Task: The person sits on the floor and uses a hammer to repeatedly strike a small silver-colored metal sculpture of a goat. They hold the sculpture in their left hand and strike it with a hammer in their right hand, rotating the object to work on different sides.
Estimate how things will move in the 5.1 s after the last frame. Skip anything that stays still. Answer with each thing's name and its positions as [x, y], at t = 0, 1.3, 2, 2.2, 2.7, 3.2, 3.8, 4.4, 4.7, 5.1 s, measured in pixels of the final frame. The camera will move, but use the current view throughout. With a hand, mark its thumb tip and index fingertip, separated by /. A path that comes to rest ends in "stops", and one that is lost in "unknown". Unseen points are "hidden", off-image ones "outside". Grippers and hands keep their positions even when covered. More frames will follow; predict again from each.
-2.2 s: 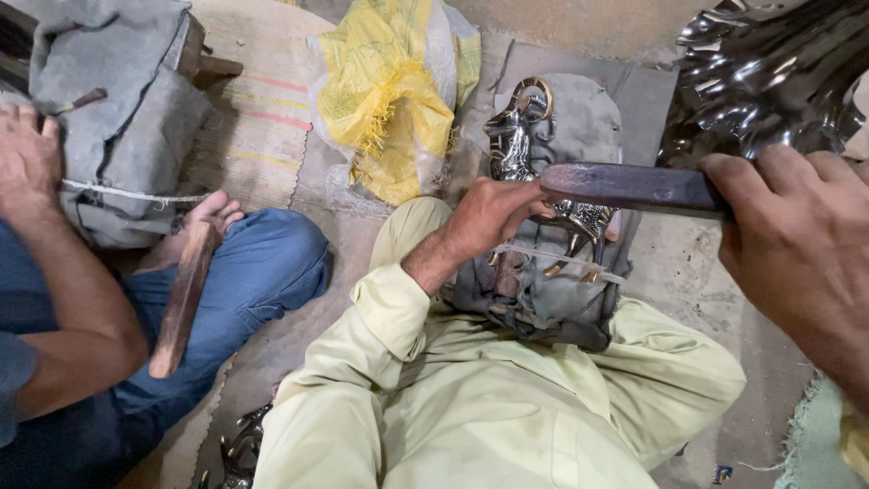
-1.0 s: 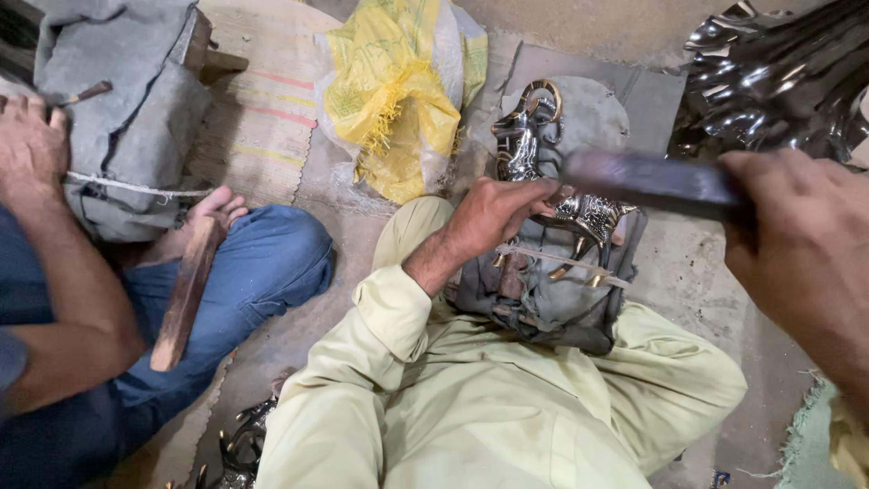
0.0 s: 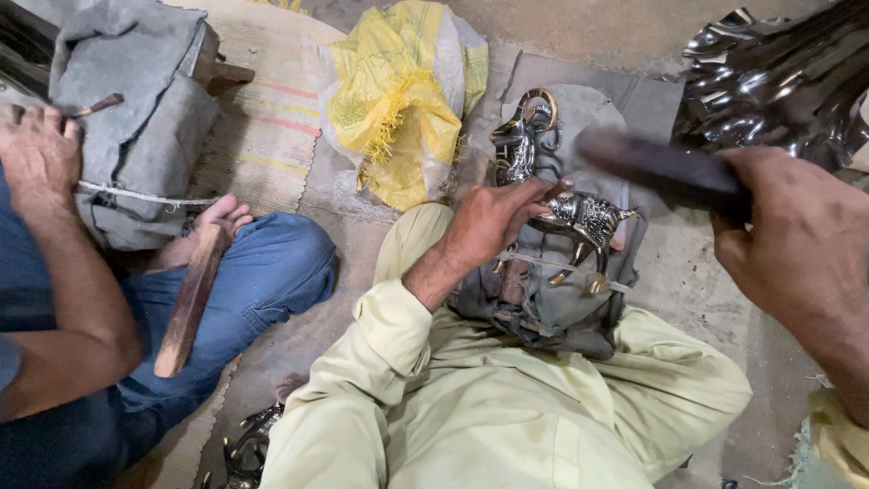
dark wooden mallet stick: [693, 178] [688, 193] [709, 188] [740, 178] [735, 198] [716, 209] [746, 194] [699, 204] [704, 199] [683, 199]
small engraving chisel: [550, 194] [562, 178] [580, 202] [588, 200] [596, 201] [586, 203] [581, 201] [569, 204] [569, 201] [558, 204]
left hand: [542, 210]/[548, 183] [568, 207]/[565, 184] [580, 220]/[582, 192] [579, 219]/[586, 189] [571, 218]/[587, 192] [568, 219]/[586, 191] [562, 219]/[578, 189] [550, 216]/[569, 188] [546, 217]/[567, 187] [537, 212]/[558, 187]
right hand: [712, 204]/[719, 161] [686, 240]/[700, 200] [754, 210]/[750, 161] [753, 204]/[761, 158] [760, 225]/[771, 182] [761, 243]/[770, 203] [747, 224]/[767, 192] [739, 231]/[755, 191] [738, 226]/[746, 185] [739, 223]/[736, 189]

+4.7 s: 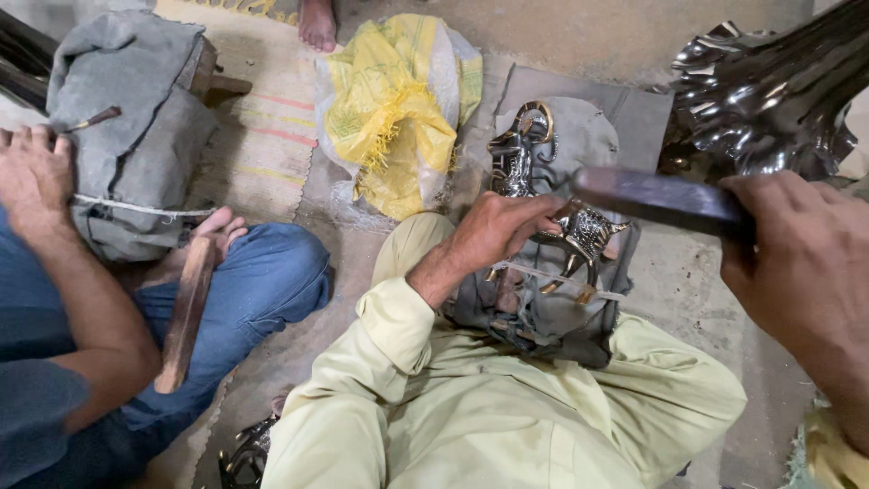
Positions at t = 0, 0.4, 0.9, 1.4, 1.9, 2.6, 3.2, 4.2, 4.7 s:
dark wooden mallet stick: [695, 208] [675, 209] [672, 206] [675, 207] [689, 210] [644, 268] [674, 294] [717, 189] [699, 190]
small engraving chisel: [563, 211] [553, 213] [549, 214] [551, 211] [557, 211] [519, 213] [491, 180] [559, 203] [547, 207]
left hand: [541, 227]/[561, 196] [532, 222]/[552, 197] [535, 222]/[547, 199] [521, 222]/[552, 195] [520, 223]/[553, 198] [523, 245]/[526, 224] [506, 212]/[503, 188] [559, 223]/[554, 194] [555, 223]/[547, 198]
right hand: [729, 234]/[736, 194] [730, 232]/[726, 198] [730, 237]/[728, 198] [716, 229]/[718, 190] [711, 231]/[721, 195] [602, 285]/[604, 279] [639, 301]/[646, 291] [723, 213]/[727, 182] [721, 204]/[719, 175]

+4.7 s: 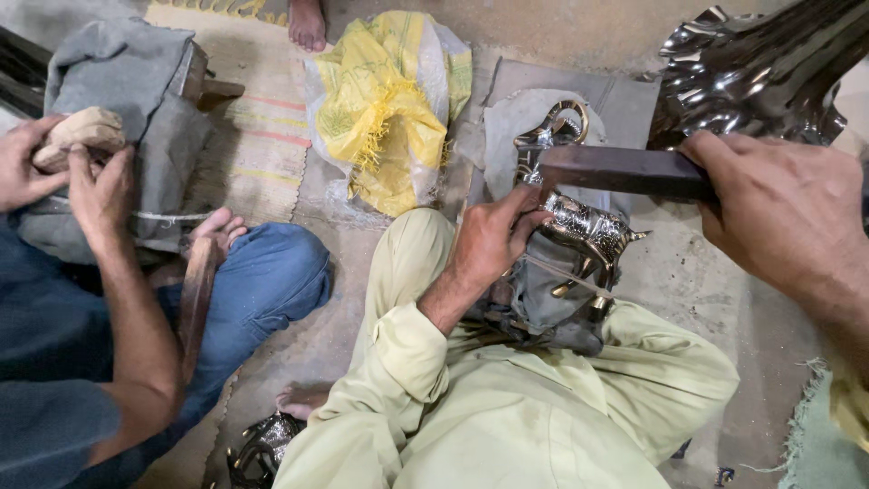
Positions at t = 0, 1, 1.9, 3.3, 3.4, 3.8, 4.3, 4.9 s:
dark wooden mallet stick: [686, 177] [681, 145] [673, 166] [678, 191] [687, 195] [682, 191] [693, 176] [682, 166]
small engraving chisel: [538, 198] [532, 194] [528, 202] [518, 212] [492, 195] [543, 186] [541, 190] [523, 188]
left hand: [546, 214]/[537, 190] [536, 218]/[528, 190] [531, 225]/[523, 201] [519, 231]/[513, 202] [511, 216]/[497, 200] [542, 209]/[537, 179] [540, 209]/[533, 182] [520, 209]/[517, 182]
right hand: [707, 191]/[705, 161] [701, 192]/[698, 150] [680, 198]/[683, 167] [676, 210]/[673, 171] [681, 215]/[674, 173] [677, 210]/[685, 172] [689, 189]/[691, 150] [684, 186]/[682, 144]

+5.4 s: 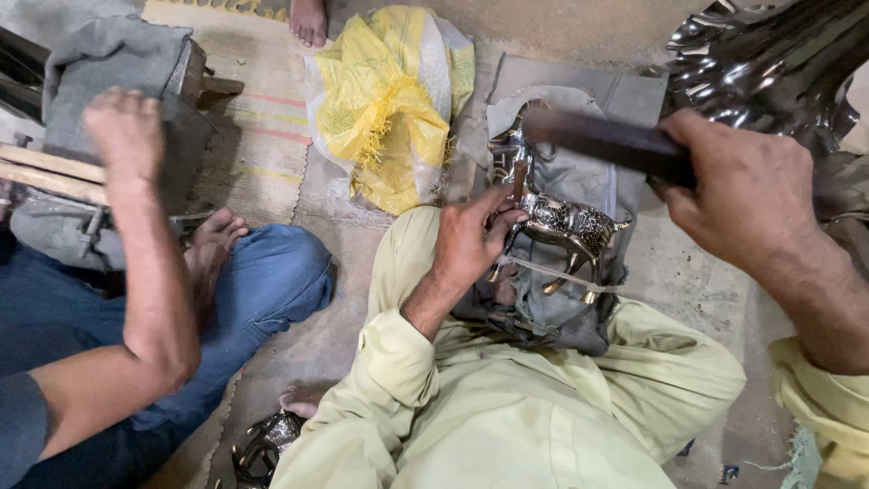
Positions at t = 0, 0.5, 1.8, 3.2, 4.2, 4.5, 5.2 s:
dark wooden mallet stick: [679, 159] [667, 138] [691, 287] [677, 124] [686, 110] [684, 118] [665, 159]
small engraving chisel: [517, 189] [514, 191] [501, 158] [536, 180] [536, 187] [535, 195] [544, 201]
left hand: [516, 213]/[514, 184] [515, 216]/[509, 191] [521, 189]/[523, 161] [538, 205]/[544, 182] [538, 212]/[537, 191] [543, 215]/[539, 198] [546, 224]/[543, 205]
right hand: [673, 177]/[674, 140] [658, 177]/[663, 129] [657, 296]/[659, 285] [699, 155]/[699, 104] [708, 159]/[715, 112] [714, 146]/[716, 96] [716, 173]/[708, 130]

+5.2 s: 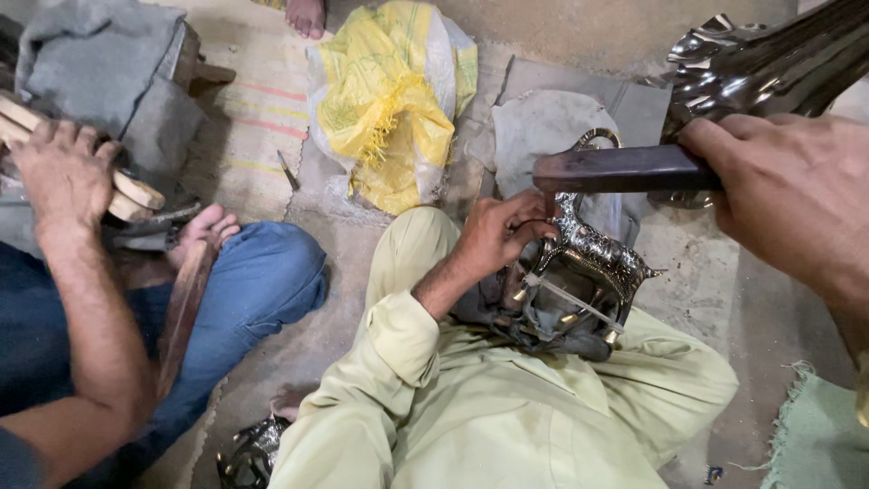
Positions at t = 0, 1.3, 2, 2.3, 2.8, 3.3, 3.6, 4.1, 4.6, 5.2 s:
dark wooden mallet stick: [672, 168] [694, 195] [693, 209] [716, 202] [722, 205] [704, 227] [689, 234] [702, 240] [682, 224] [675, 155]
small engraving chisel: [549, 206] [558, 218] [563, 222] [568, 227] [563, 233] [561, 234] [558, 235] [557, 234] [530, 175] [531, 186]
left hand: [549, 229]/[547, 210] [551, 239]/[556, 206] [553, 245]/[563, 216] [553, 249]/[563, 225] [545, 253]/[561, 221] [544, 255]/[558, 229] [544, 257]/[556, 227] [542, 261]/[548, 235] [535, 207]/[539, 187] [535, 215]/[527, 192]
right hand: [722, 185]/[716, 142] [723, 216]/[725, 173] [728, 231]/[731, 196] [731, 231]/[747, 193] [719, 245]/[725, 207] [714, 256]/[722, 214] [713, 252]/[721, 207] [705, 258]/[717, 219] [658, 253]/[676, 216] [671, 182]/[663, 129]

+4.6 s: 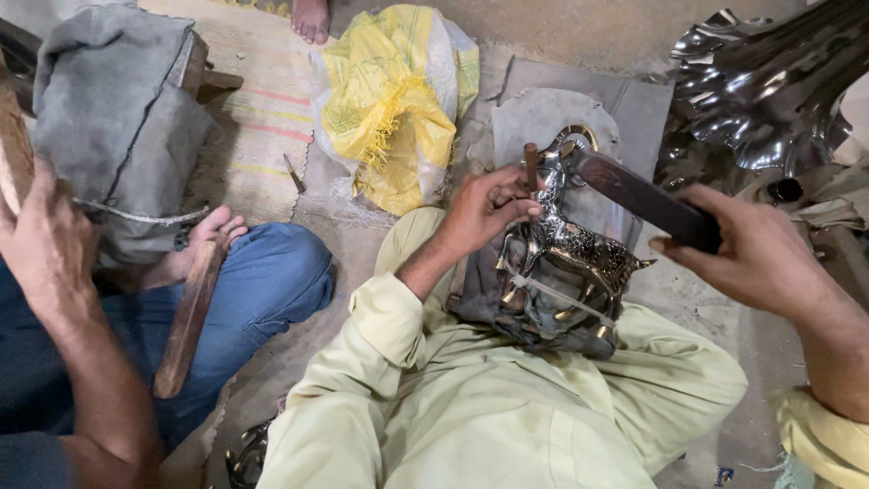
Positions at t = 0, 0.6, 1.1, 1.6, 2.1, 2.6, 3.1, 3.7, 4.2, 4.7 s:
dark wooden mallet stick: [686, 221] [676, 152] [680, 152] [680, 159] [674, 165] [677, 179] [669, 174] [674, 118] [677, 143] [651, 387]
small engraving chisel: [531, 174] [533, 185] [530, 184] [530, 193] [533, 202] [537, 216] [524, 167] [526, 167] [496, 167] hidden
left hand: [537, 205]/[541, 185] [537, 214]/[529, 191] [531, 216]/[528, 191] [531, 222]/[528, 200] [535, 231]/[529, 206] [536, 239]/[531, 214] [532, 194]/[536, 173] [531, 202]/[535, 180] [515, 189]/[514, 177] [473, 229]/[477, 188]
right hand: [661, 250]/[679, 213] [672, 179]/[663, 126] [680, 173]/[678, 130] [684, 184]/[682, 139] [685, 190]/[683, 147] [685, 206]/[677, 176] [664, 196]/[664, 158] [664, 135]/[654, 98] [676, 172]/[683, 133] [633, 350]/[646, 340]

